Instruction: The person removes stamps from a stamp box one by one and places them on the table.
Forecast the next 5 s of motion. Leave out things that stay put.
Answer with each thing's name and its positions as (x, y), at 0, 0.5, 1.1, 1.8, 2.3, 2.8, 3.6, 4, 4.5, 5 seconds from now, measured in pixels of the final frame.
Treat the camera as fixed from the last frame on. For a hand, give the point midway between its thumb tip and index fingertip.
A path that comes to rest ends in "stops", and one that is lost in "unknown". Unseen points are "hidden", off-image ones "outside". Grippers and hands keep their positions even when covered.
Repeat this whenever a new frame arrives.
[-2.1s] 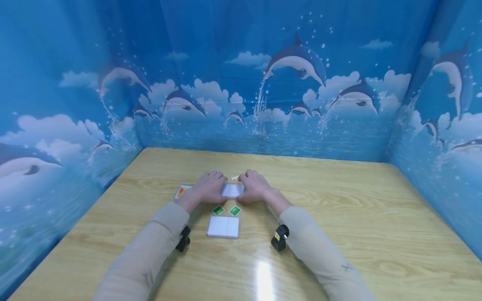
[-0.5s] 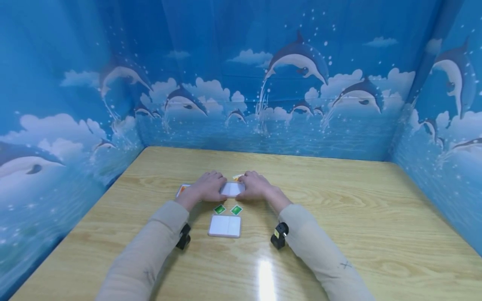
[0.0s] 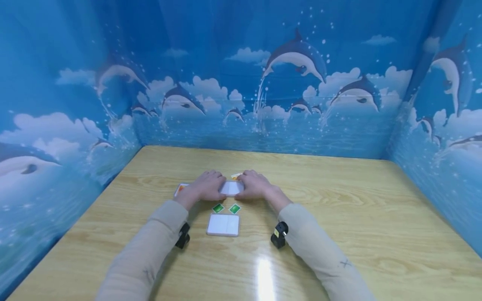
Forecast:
left hand: (226, 188) (226, 188) (226, 188) (226, 187) (221, 185) (211, 182) (191, 182) (188, 184) (185, 189) (185, 191)
right hand: (235, 189) (235, 189) (236, 190) (236, 190) (235, 184) (230, 178) (211, 176) (205, 177) (197, 182) (194, 188)

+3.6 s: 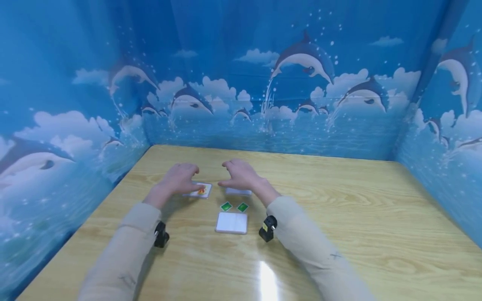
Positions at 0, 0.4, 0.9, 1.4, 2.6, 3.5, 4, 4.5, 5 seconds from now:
white stamp box base: (197, 191) (197, 191) (200, 188) (204, 189) stops
left hand: (199, 180) (196, 182) (194, 187) (194, 189) (195, 192) stops
right hand: (219, 175) (213, 176) (206, 181) (202, 187) (204, 196) (203, 197) (202, 195) (205, 189) (211, 188)

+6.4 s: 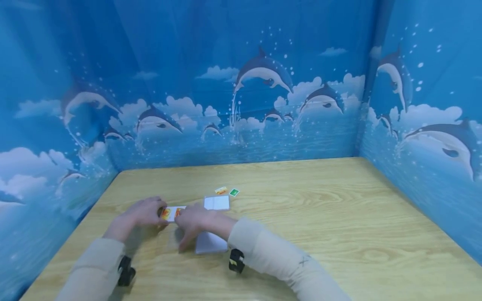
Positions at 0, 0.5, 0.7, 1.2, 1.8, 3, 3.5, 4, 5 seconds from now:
right hand: (180, 241) (178, 241) (178, 241) (175, 236) (173, 209) (176, 205) (179, 212) (180, 212) (186, 202)

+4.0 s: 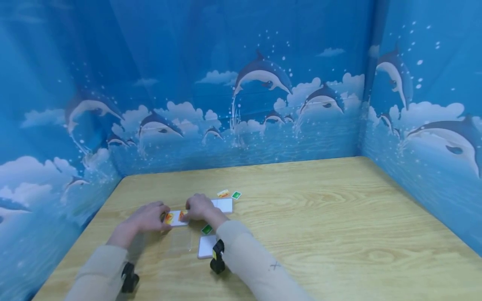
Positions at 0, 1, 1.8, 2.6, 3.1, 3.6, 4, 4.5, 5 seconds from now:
orange and yellow stamp: (183, 216) (184, 210) (191, 198) (194, 203) stops
right hand: (183, 215) (188, 205) (195, 196) (199, 199) (197, 194) (184, 196) (175, 201) (171, 208) (172, 213)

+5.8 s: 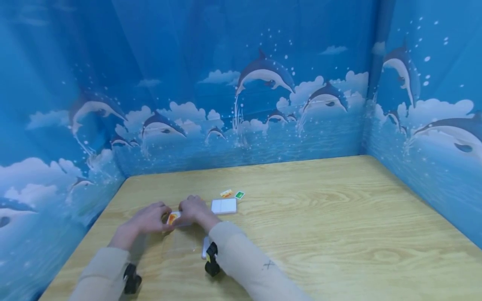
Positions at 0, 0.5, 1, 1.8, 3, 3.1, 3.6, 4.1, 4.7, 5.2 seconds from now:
orange and yellow stamp: (172, 218) (172, 218) (173, 218) (174, 218) (185, 201) (187, 197) (191, 197) (183, 204) stops
right hand: (175, 219) (175, 218) (175, 220) (179, 215) (189, 197) (192, 195) (195, 195) (189, 201) stops

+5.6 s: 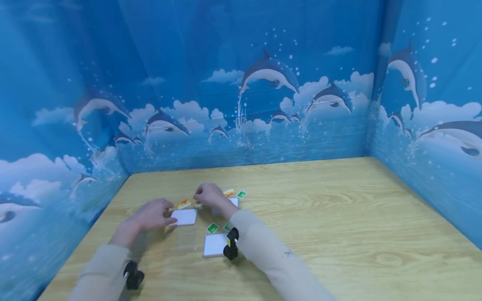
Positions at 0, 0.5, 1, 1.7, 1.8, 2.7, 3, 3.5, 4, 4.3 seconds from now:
clear plastic box lid: (184, 239) (184, 239) (184, 239) (184, 239) (184, 239) (182, 241) (181, 239) (179, 228) (181, 219) (182, 217)
left hand: (174, 214) (166, 211) (171, 217) (178, 235) (178, 236) (178, 246) (177, 245) (174, 230) (175, 219) (175, 216)
right hand: (194, 198) (196, 196) (197, 203) (190, 237) (189, 240) (190, 245) (189, 244) (187, 229) (189, 218) (190, 216)

